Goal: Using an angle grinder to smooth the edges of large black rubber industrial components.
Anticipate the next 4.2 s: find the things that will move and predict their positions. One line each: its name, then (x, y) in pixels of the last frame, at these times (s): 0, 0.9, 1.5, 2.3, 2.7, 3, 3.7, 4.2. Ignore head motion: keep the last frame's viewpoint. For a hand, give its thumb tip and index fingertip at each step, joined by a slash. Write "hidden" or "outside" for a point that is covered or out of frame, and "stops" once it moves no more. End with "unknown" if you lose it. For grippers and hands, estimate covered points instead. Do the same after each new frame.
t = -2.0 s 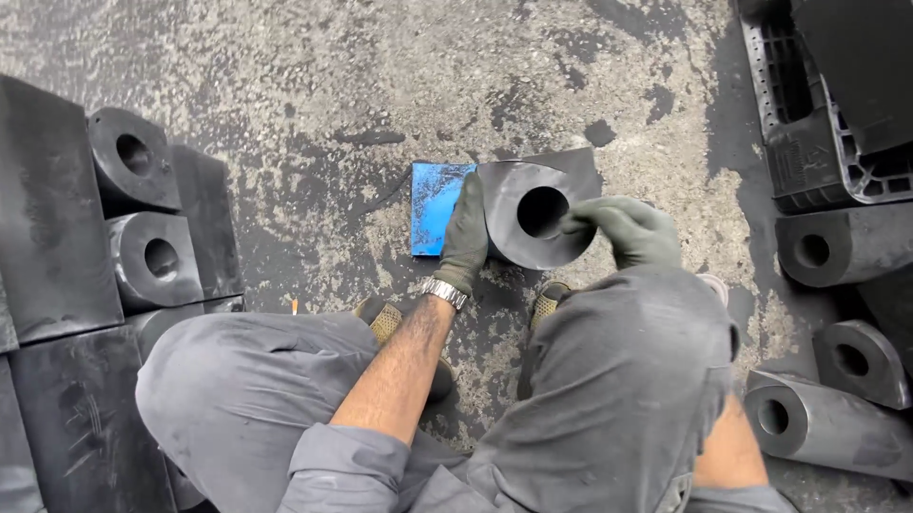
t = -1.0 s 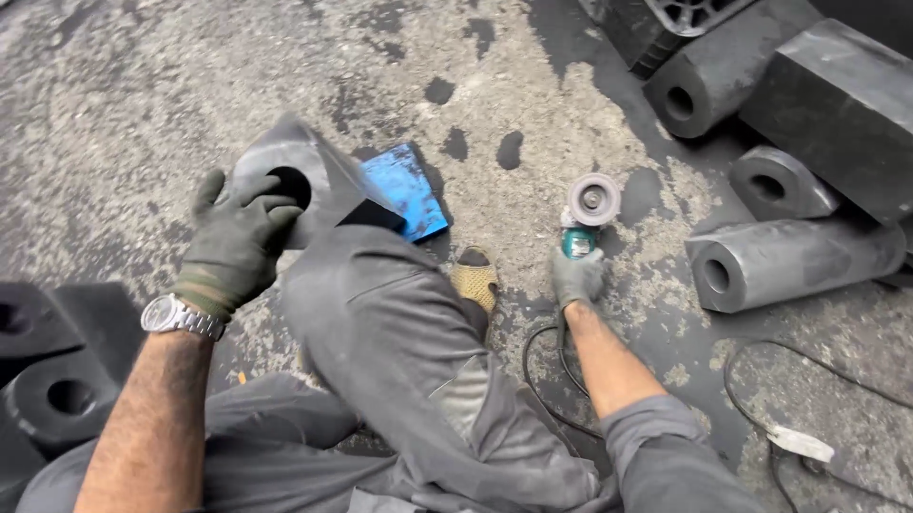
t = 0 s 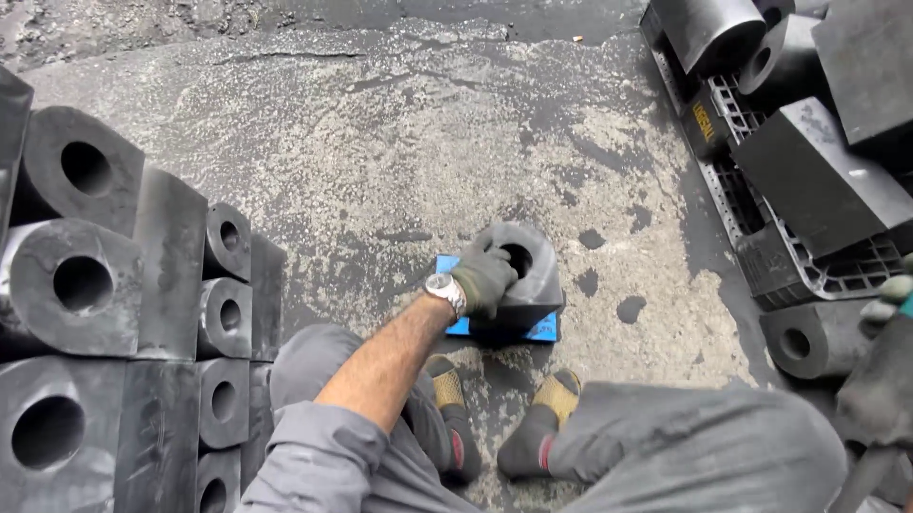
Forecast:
black rubber D-shaped block with a hole: (516, 271) (500, 279) (519, 288) (511, 296) stops
teal angle grinder with green disc: (892, 349) (642, 300) (649, 372) (597, 404) (580, 426) (573, 416) (566, 415) (563, 414)
left hand: (490, 312)/(507, 287) (502, 301)/(502, 305) (530, 332)/(519, 324) (606, 499)/(586, 472) outside/(591, 499) (578, 505)/(585, 493) (573, 478)/(560, 472) (568, 475)/(554, 494)
right hand: (895, 342)/(852, 320) (655, 307)/(609, 291) (672, 389)/(617, 347) (597, 400)/(578, 383) (582, 422)/(563, 420) (572, 408)/(554, 413) (569, 407)/(552, 409) (559, 409)/(545, 414)

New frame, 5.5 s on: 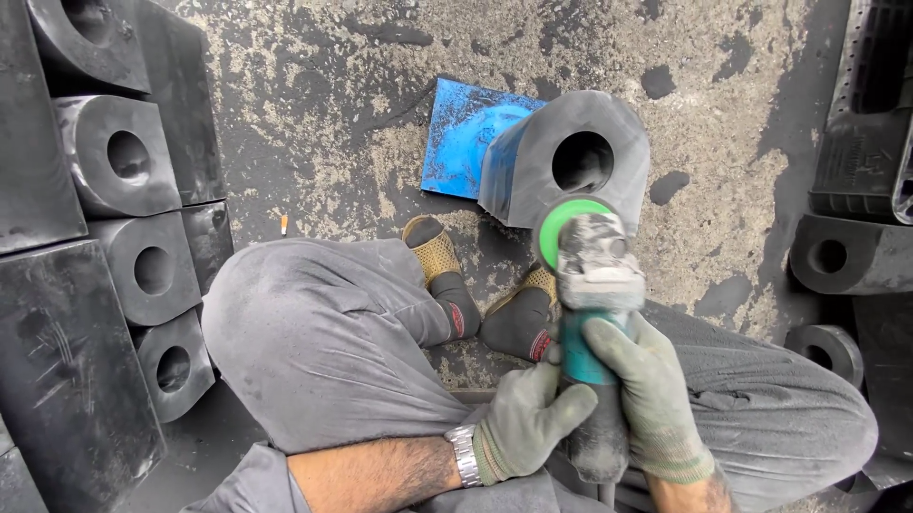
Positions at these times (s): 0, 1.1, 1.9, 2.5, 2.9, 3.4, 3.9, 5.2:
teal angle grinder with green disc: (598, 325) (608, 329) (580, 316) (609, 331) (609, 340) (603, 339) (614, 351) (629, 355)
left hand: (588, 393)/(570, 389) (599, 398)/(575, 396) (572, 378)/(561, 376) (598, 398)/(571, 393) (600, 409)/(572, 407) (595, 404)/(562, 405) (599, 417)/(561, 415) (612, 445)/(607, 433)
right hand: (590, 322)/(571, 315) (612, 322)/(585, 311) (569, 316)/(550, 301) (609, 327)/(576, 314) (600, 346)/(569, 339) (598, 337)/(571, 330) (616, 351)/(579, 338) (633, 340)/(600, 334)

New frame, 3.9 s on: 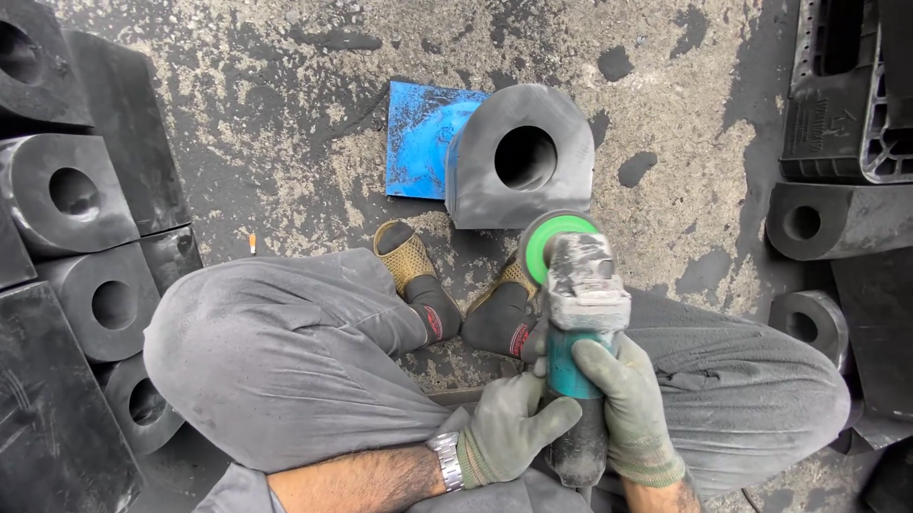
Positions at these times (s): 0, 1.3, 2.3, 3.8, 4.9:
teal angle grinder with green disc: (582, 345) (599, 347) (593, 311) (600, 280) (591, 341)
left hand: (573, 412)/(541, 411) (591, 438)/(586, 426) (590, 402)/(590, 386) (599, 351)/(567, 348) (588, 412)/(561, 395)
right hand: (581, 346)/(548, 334) (599, 333)/(571, 328) (599, 290)/(570, 285) (612, 261)/(579, 254) (597, 325)/(570, 317)

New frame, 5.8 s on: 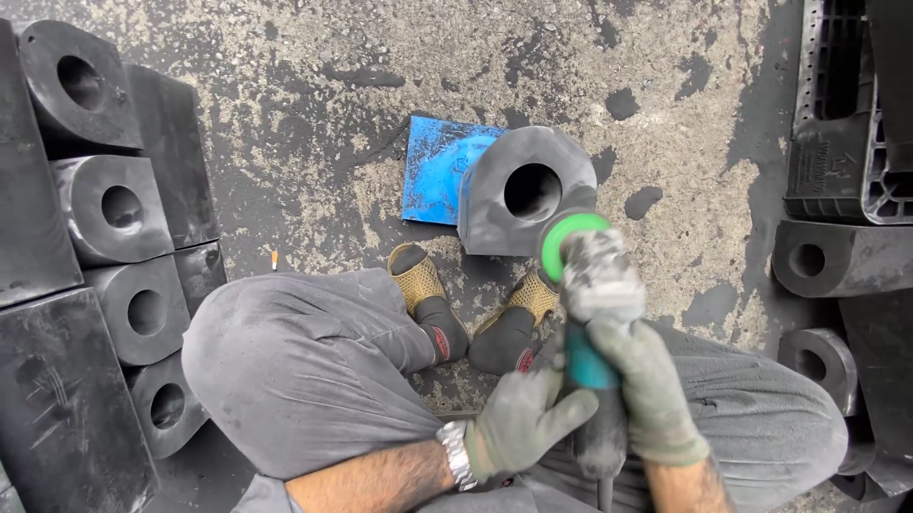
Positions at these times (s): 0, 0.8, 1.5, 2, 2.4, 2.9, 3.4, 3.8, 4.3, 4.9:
black rubber D-shaped block with a hole: (528, 192) (528, 192) (528, 192) (528, 192) (537, 183) (554, 215) (535, 190) (537, 218) stops
teal angle grinder with green disc: (598, 339) (554, 335) (579, 342) (665, 381) (704, 393) (700, 399) (630, 401) (593, 384) (542, 367) (550, 373)
left hand: (590, 406)/(556, 407) (547, 402)/(534, 402) (568, 411)/(562, 402) (606, 395)/(591, 394) (629, 269)/(625, 188) (536, 270)/(468, 227) (515, 178)/(487, 109) (545, 206)/(577, 157) (568, 143)/(559, 143) (565, 139)/(555, 147)
right hand: (607, 319)/(576, 313) (537, 330)/(520, 331) (588, 322)/(559, 322) (683, 374)/(641, 344) (764, 404)/(699, 347) (760, 407)/(695, 355) (643, 395)/(612, 362) (592, 377)/(572, 359) (532, 363)/(521, 352) (546, 366)/(535, 345)

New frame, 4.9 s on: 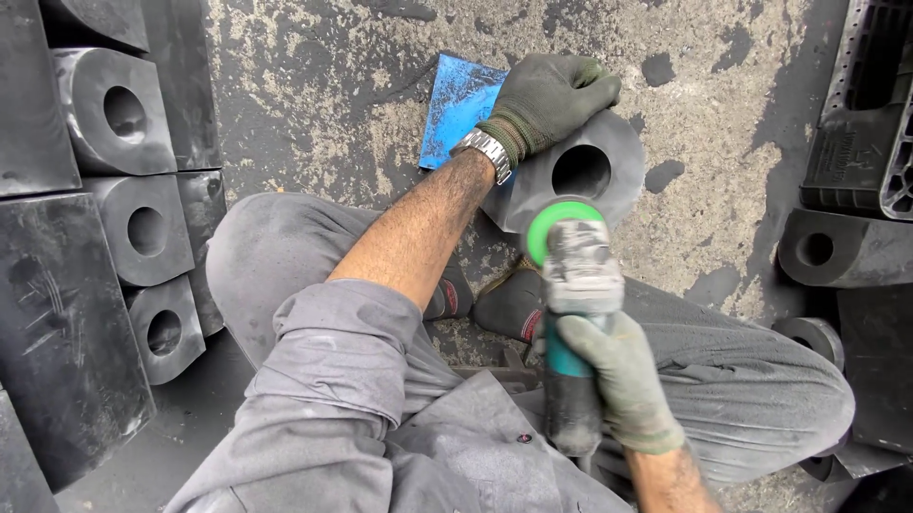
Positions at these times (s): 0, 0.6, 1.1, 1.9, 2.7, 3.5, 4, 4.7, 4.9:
black rubber D-shaped block with a hole: (573, 171) (573, 169) (575, 173) (573, 174) (572, 171) (579, 170) (558, 142) (561, 161) (561, 161)
teal angle grinder with green disc: (576, 328) (562, 319) (598, 322) (635, 326) (610, 347) (696, 342) (611, 368) (609, 336) (569, 344)
left hand: (616, 84)/(600, 96) (615, 78)/(599, 95) (612, 69)/(597, 95) (610, 72)/(591, 96) (609, 66)/(592, 95) (593, 100)/(540, 47) (557, 135)/(568, 39) (563, 152)/(605, 79) (560, 155)/(605, 82)
right hand: (575, 318)/(561, 300) (554, 313)/(539, 307) (602, 308)/(582, 288) (633, 313)/(609, 297) (599, 345)/(577, 329) (733, 342)/(683, 304) (607, 360)/(585, 342) (596, 330)/(576, 314) (560, 337)/(544, 326)

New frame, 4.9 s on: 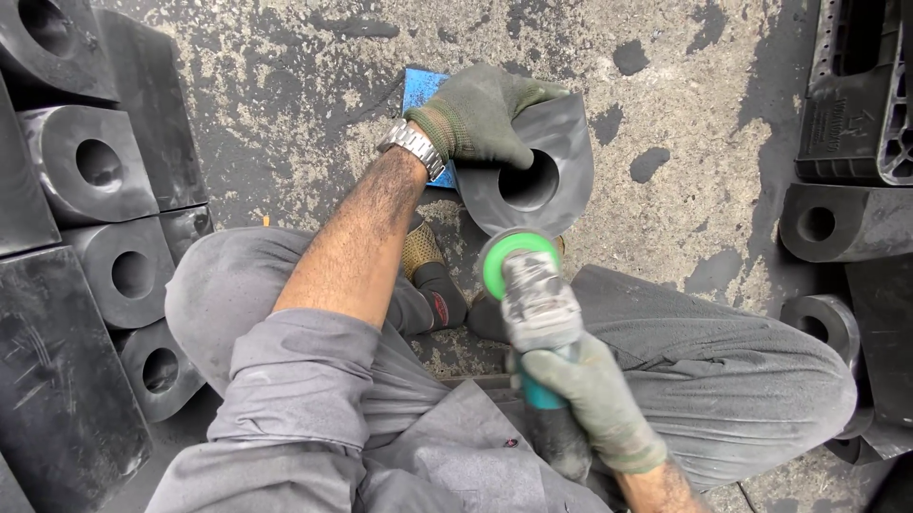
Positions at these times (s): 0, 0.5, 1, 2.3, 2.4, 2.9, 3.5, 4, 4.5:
teal angle grinder with green disc: (545, 359) (549, 360) (566, 362) (580, 331) (590, 320) (582, 324) (533, 343) (586, 338) (604, 319)
left hand: (524, 165)/(562, 86) (536, 159)/(559, 87) (538, 159)/(554, 90) (549, 105)/(534, 109) (547, 103)/(530, 108) (549, 98)/(523, 117) (550, 96)/(518, 121) (550, 95)/(514, 119) (546, 88)/(525, 105)
right hand: (534, 353)/(521, 341) (539, 355)/(526, 341) (562, 354)/(546, 334) (563, 328)/(544, 315) (585, 309)/(562, 298) (574, 311)/(549, 309) (525, 336)/(512, 333) (582, 326)/(560, 320) (604, 305)/(580, 297)

